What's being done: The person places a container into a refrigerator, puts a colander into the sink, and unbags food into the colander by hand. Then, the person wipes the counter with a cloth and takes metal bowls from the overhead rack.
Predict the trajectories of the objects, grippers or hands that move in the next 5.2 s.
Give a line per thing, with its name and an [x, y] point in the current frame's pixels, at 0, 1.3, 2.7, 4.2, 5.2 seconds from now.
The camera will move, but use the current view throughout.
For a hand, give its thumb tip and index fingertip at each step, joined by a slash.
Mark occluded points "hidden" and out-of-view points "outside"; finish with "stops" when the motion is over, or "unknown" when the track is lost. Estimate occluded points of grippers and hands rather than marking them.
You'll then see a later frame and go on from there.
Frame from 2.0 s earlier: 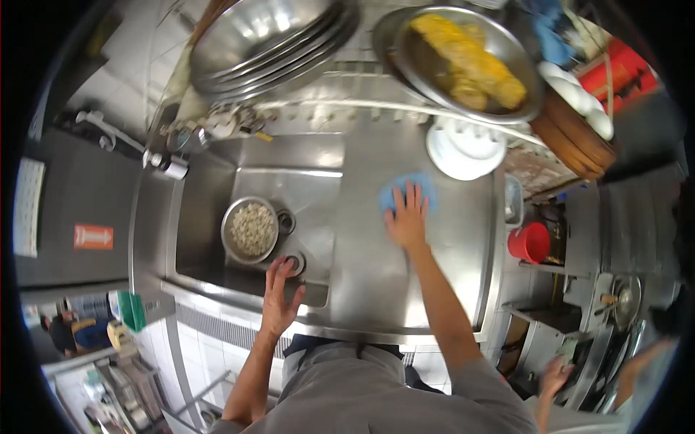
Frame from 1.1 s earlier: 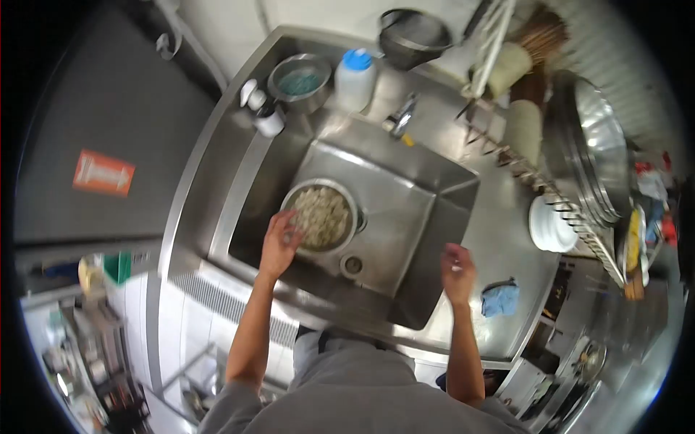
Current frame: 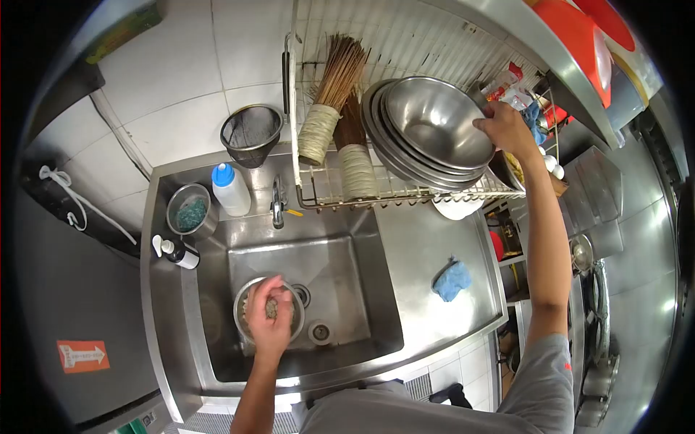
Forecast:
perforated steel colander: hidden [402, 106] [353, 331] [322, 430] outside
pair of nested steel bowls: [437, 123] [470, 74] [436, 128] stops
left hand: [285, 295]/[277, 280] [361, 72]/[344, 56] [337, 380]/[335, 369] outside outside
right hand: [480, 122]/[486, 121] [513, 81]/[505, 85] [382, 285]/[364, 269] [340, 409]/[329, 400] outside

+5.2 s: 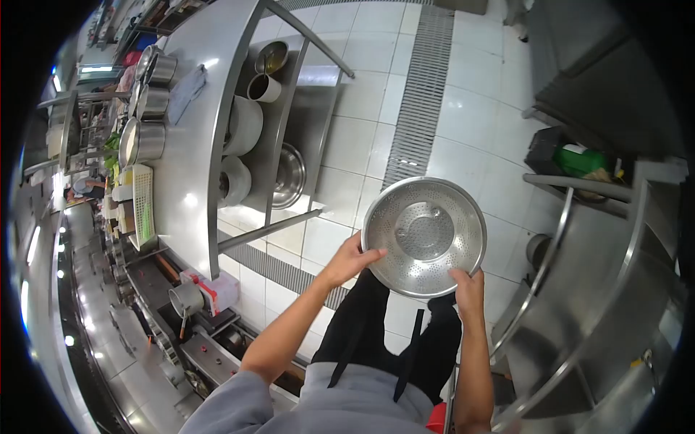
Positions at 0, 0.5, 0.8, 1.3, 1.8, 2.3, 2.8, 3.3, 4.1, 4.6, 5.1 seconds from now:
perforated steel colander: [424, 235] [430, 214] [419, 191] [340, 128] [255, 101] hidden hidden hidden hidden hidden hidden
small steel ladle: hidden hidden hidden hidden [242, 228] [149, 195] hidden hidden hidden hidden hidden
left hand: [379, 250]/[379, 232] [231, 122]/[220, 118] [227, 124]/[222, 122] [230, 128]/[226, 124] [261, 242]/[261, 230] [161, 187]/[159, 182] [162, 171]/[160, 159] [409, 267]/[440, 253] [585, 399]/[595, 399] [641, 341]/[648, 334] [620, 271]/[619, 265]
right hand: [454, 272]/[455, 258] [445, 239]/[451, 233] [437, 215]/[442, 210] [364, 145]/[369, 136] [244, 110]/[249, 103] [247, 129]/[253, 121] [447, 256]/[458, 251] [483, 413]/[493, 408] outside outside unknown

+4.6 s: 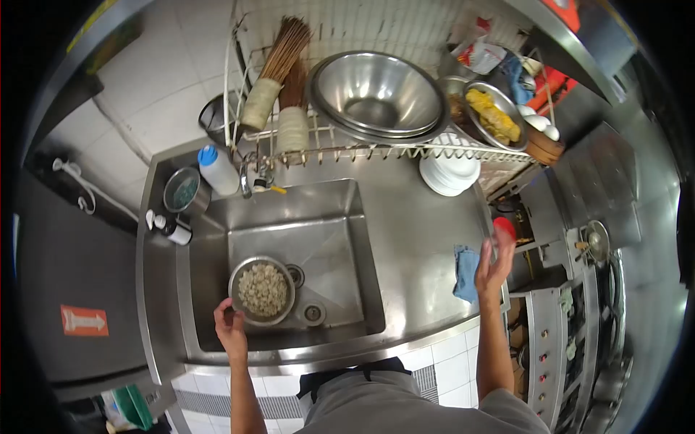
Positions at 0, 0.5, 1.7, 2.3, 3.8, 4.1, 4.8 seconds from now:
pair of nested steel bowls: [378, 93] [375, 93] [430, 28] hidden hidden hidden [390, 86]
small steel bowl: hidden hidden [380, 97] [302, 267] [302, 428] outside [366, 324]
large steel bowl: hidden hidden [391, 117] [315, 326] outside outside [364, 342]
left hand: [240, 314]/[231, 302] [240, 308]/[239, 305] [345, 97]/[312, 87] [285, 350]/[210, 313] outside outside outside
right hand: [485, 242]/[493, 229] [428, 83]/[432, 86] [487, 48]/[479, 44] [449, 74]/[445, 67] [303, 431]/[296, 424] outside/[293, 430] [390, 363]/[393, 346]

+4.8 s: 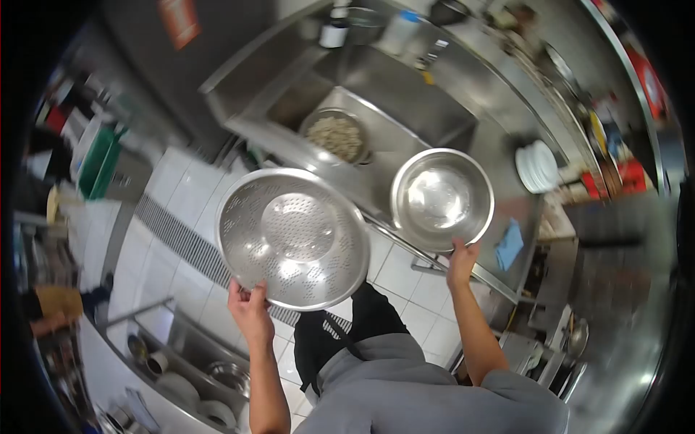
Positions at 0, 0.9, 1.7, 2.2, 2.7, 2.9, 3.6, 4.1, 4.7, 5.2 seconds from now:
perforated steel colander: [293, 238] [515, 215] [499, 257] [319, 272] [169, 378] hidden hidden hidden hidden hidden
small steel bowl: [442, 200] [501, 181] [495, 186] [493, 185] [493, 185] [493, 185] [493, 185] hidden hidden hidden
large steel bowl: [442, 204] [501, 184] [470, 259] [352, 302] [174, 376] hidden hidden hidden hidden hidden
left hand: [261, 283]/[253, 270] [498, 186]/[492, 184] [480, 180]/[471, 183] [300, 308]/[289, 290] [188, 398]/[187, 394] [183, 402]/[182, 400] [212, 365]/[212, 366] [293, 331]/[279, 332] [318, 359]/[309, 364] [269, 364]/[259, 365]
right hand: [451, 238]/[462, 227] [537, 226]/[533, 225] [527, 268]/[525, 261] [368, 248]/[361, 228] [311, 316]/[304, 303] [311, 314]/[304, 301] [305, 213]/[304, 198] [353, 164]/[349, 167] [327, 172]/[325, 175] [394, 168]/[388, 167]

